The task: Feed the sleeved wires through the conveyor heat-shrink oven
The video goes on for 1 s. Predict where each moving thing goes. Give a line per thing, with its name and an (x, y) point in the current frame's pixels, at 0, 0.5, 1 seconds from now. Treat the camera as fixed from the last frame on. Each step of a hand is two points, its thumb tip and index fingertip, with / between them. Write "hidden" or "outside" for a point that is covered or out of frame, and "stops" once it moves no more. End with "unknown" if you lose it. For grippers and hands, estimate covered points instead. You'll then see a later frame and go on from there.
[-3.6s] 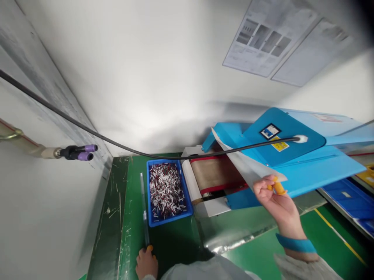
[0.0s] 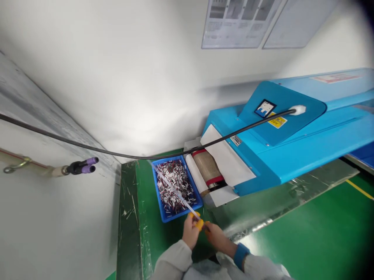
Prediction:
long clear plastic strip: (174, 191) (217, 211) (255, 228)
left hand: (200, 221)/(199, 216) (176, 217)/(175, 217) (168, 227)/(168, 226)

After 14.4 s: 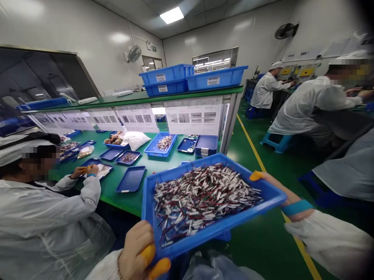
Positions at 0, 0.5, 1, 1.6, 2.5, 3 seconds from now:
blue plastic tray: (207, 202) (284, 191) (259, 194) (236, 189) (205, 172) (199, 168)
pile of sleeved wires: (202, 198) (273, 191) (231, 199) (218, 196) (199, 190) (198, 191)
left hand: (166, 253)/(157, 255) (253, 217)/(238, 178) (246, 209)/(235, 182) (238, 215)/(229, 186) (197, 181)/(191, 173) (195, 180)/(187, 172)

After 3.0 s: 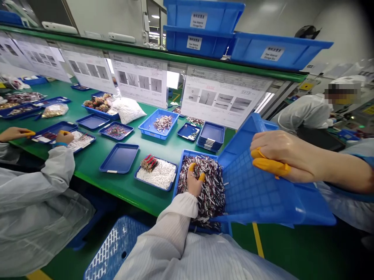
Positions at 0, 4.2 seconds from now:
blue plastic tray: (269, 179) (295, 180)
pile of sleeved wires: (205, 187) (215, 172)
right hand: (264, 166)/(274, 170) (275, 169)/(311, 173)

